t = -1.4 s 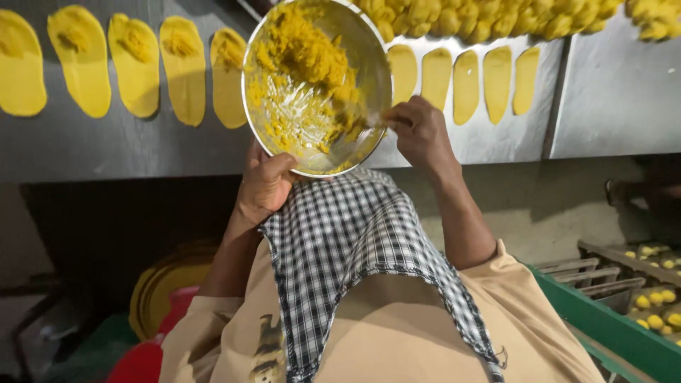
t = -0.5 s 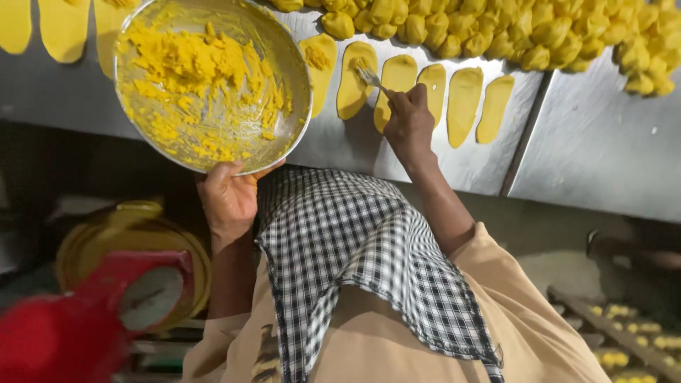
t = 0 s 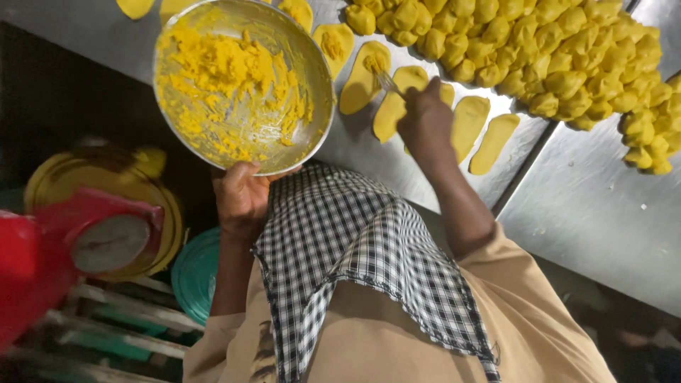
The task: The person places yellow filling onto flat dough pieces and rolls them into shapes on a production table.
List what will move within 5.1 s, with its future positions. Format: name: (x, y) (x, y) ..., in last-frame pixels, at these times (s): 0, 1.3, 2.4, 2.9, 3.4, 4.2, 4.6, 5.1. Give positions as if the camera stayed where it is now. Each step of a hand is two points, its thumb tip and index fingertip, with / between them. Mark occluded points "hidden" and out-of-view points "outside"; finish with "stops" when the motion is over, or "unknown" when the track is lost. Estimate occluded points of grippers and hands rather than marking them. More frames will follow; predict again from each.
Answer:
metal bowl of yellow filling: (244, 85) (254, 48) (263, 54) (278, 89) (278, 74) (277, 63) (272, 65) (280, 77)
metal fork: (390, 85) (344, 132) (378, 108) (338, 96) (334, 118) (408, 127) (399, 135) (324, 107)
left hand: (254, 166)/(264, 151) (218, 114)/(229, 89) (243, 132)/(251, 95) (246, 166)/(247, 129) (241, 150)/(246, 123) (238, 129)/(244, 96) (233, 128)/(242, 98) (229, 140)/(239, 99)
right hand: (412, 112)/(408, 100) (351, 154)/(351, 146) (401, 139)/(398, 127) (362, 116)/(354, 101) (364, 131)/(363, 124) (411, 152)/(412, 145) (413, 166)/(413, 155) (347, 137)/(342, 123)

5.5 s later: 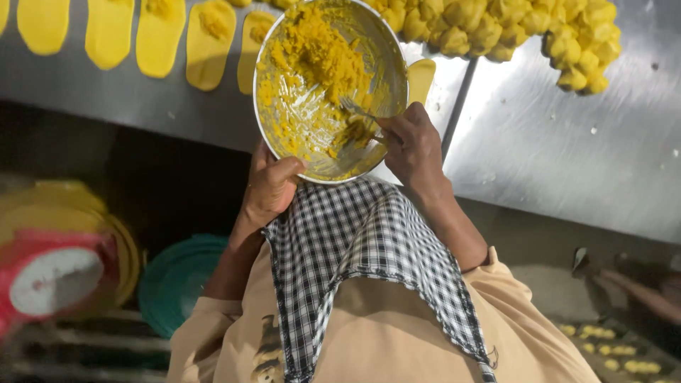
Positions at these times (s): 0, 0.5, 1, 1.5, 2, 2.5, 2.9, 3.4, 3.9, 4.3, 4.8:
metal bowl of yellow filling: (331, 89) (296, 81) (275, 75) (287, 77) (332, 79) (327, 77) (290, 70) (304, 73) (336, 73) outside outside
metal fork: (362, 112) (397, 124) (414, 80) (410, 90) (383, 89) (366, 122) (441, 100) (438, 89) (388, 117) (375, 6) outside
left hand: (298, 163)/(296, 124) (289, 156)/(283, 120) (277, 150)/(270, 109) (280, 149)/(276, 112) (300, 154)/(298, 114) (300, 150)/(297, 112) (280, 141)/(274, 104) (290, 144)/(288, 109) (300, 139)/(306, 108) (266, 57)/(270, 38) outside
right hand: (390, 132)/(382, 118) (414, 134)/(409, 131) (430, 100)/(428, 94) (441, 105)/(437, 96) (405, 108)/(401, 94) (395, 129)/(393, 123) (458, 123)/(457, 114) (451, 109)/(449, 104) (422, 128)/(423, 115) (495, 105)/(504, 93) (501, 158)/(504, 156)

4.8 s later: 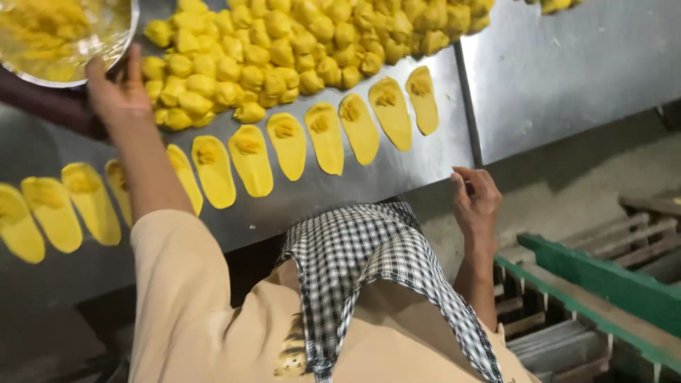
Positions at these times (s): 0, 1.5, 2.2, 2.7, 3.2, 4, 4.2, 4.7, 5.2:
yellow dough piece: (422, 100) (445, 140) (445, 141) (442, 128) (437, 143) (415, 132) (411, 134) (414, 130) (418, 134)
left hand: (90, 57)/(97, 47) (418, 137)/(422, 133) (428, 129)/(420, 122) (430, 126)/(424, 131) (418, 133)/(417, 133) (304, 182)/(302, 175) (269, 179)/(262, 173) (269, 178)/(266, 173) (275, 182)/(272, 176)
right hand: (455, 172)/(458, 167) (447, 134)/(445, 128) (443, 127)/(451, 120) (442, 137)/(445, 128) (442, 139)/(443, 135) (402, 81)/(410, 85) (399, 78)/(407, 81) (404, 78)/(413, 93) (406, 85)/(416, 104)

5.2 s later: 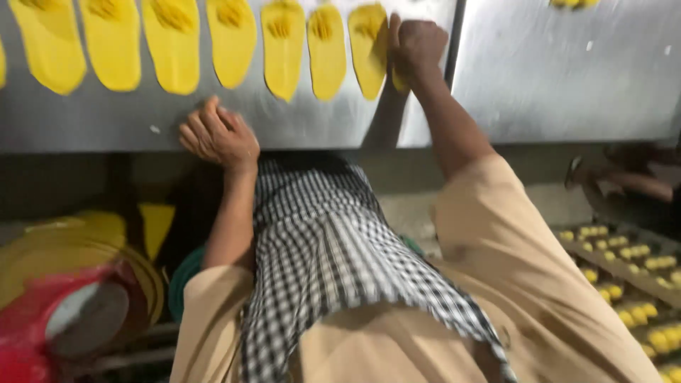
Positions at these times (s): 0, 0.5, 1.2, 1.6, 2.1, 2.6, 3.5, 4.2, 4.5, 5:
yellow dough piece: (399, 79) (396, 77) (394, 68) (400, 113) (449, 90) (503, 66) (489, 47) stops
yellow dough piece: (368, 50) (368, 50) (368, 50) (368, 50) (368, 50) (368, 50) (411, 48) (422, 54) (411, 66) (415, 56)
left hand: (217, 106)/(214, 99) (216, 103)/(214, 96) (211, 99)/(210, 93) (212, 101)/(212, 95) (219, 100)/(219, 95) (237, 94)/(234, 84) (408, 20)/(411, 0) (424, 39)/(421, 28) (417, 41)/(412, 35) (411, 81)/(409, 72)
right hand: (393, 15)/(401, 43) (390, 20)/(400, 35) (390, 23)/(402, 47) (369, 135)/(396, 102) (416, 1)/outside (500, 73)/(514, 65) (455, 16)/outside (452, 31)/outside (422, 49)/(436, 42) (435, 38)/(442, 32)

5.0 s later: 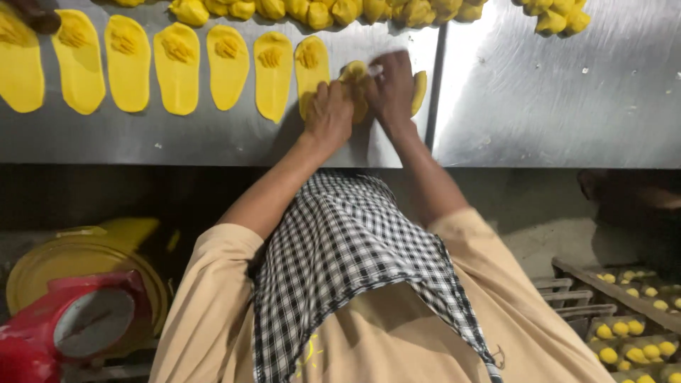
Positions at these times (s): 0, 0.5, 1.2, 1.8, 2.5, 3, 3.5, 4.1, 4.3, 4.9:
yellow dough piece: (356, 89) (351, 99) (352, 88) (363, 103) hidden hidden (353, 110) (376, 98) (413, 73) (433, 77)
yellow dough piece: (311, 72) (311, 72) (311, 72) (311, 72) (311, 72) (311, 72) (311, 72) (311, 72) (311, 72) (326, 84)
left hand: (348, 112)/(346, 104) (204, 115)/(199, 105) (206, 111)/(201, 103) (209, 112)/(207, 104) (211, 109)/(207, 100) (206, 104)/(206, 95) (212, 109)/(208, 100) (219, 107)/(217, 99) (238, 109)/(238, 100) (314, 51)/(321, 38)
right hand: (367, 74)/(372, 68) (339, 21)/(347, 28) (332, 17)/(348, 34) (343, 52)/(358, 70) (339, 39)/(349, 51) (349, 63)/(360, 59) (350, 100)/(378, 70) (385, 108)/(391, 96) (410, 81)/(423, 76) (347, 58)/(342, 44)

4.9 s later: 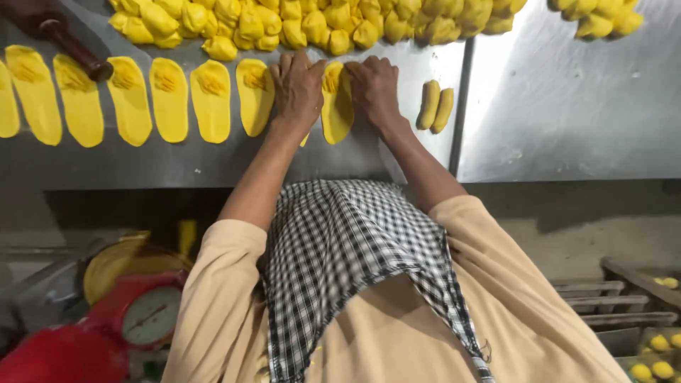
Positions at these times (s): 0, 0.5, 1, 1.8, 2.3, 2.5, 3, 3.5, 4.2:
yellow dough piece: (336, 102) (336, 107) (343, 112) (356, 106) (357, 95) (356, 100) (357, 115) (362, 117) (373, 109)
left hand: (320, 77)/(325, 64) (319, 107)/(320, 98) (338, 100)/(330, 86) (343, 115)/(329, 109) (354, 96)/(340, 92) (347, 109)/(325, 98) (236, 131)/(227, 135) (231, 132)/(231, 137) (238, 133)/(237, 138)
right hand: (353, 79)/(347, 67) (358, 105)/(349, 90) (351, 98)/(360, 93) (375, 84)/(378, 78) (363, 107)/(362, 104) (381, 82)/(382, 70) (343, 52)/(354, 61) (346, 57)/(360, 70) (355, 43)/(370, 59)

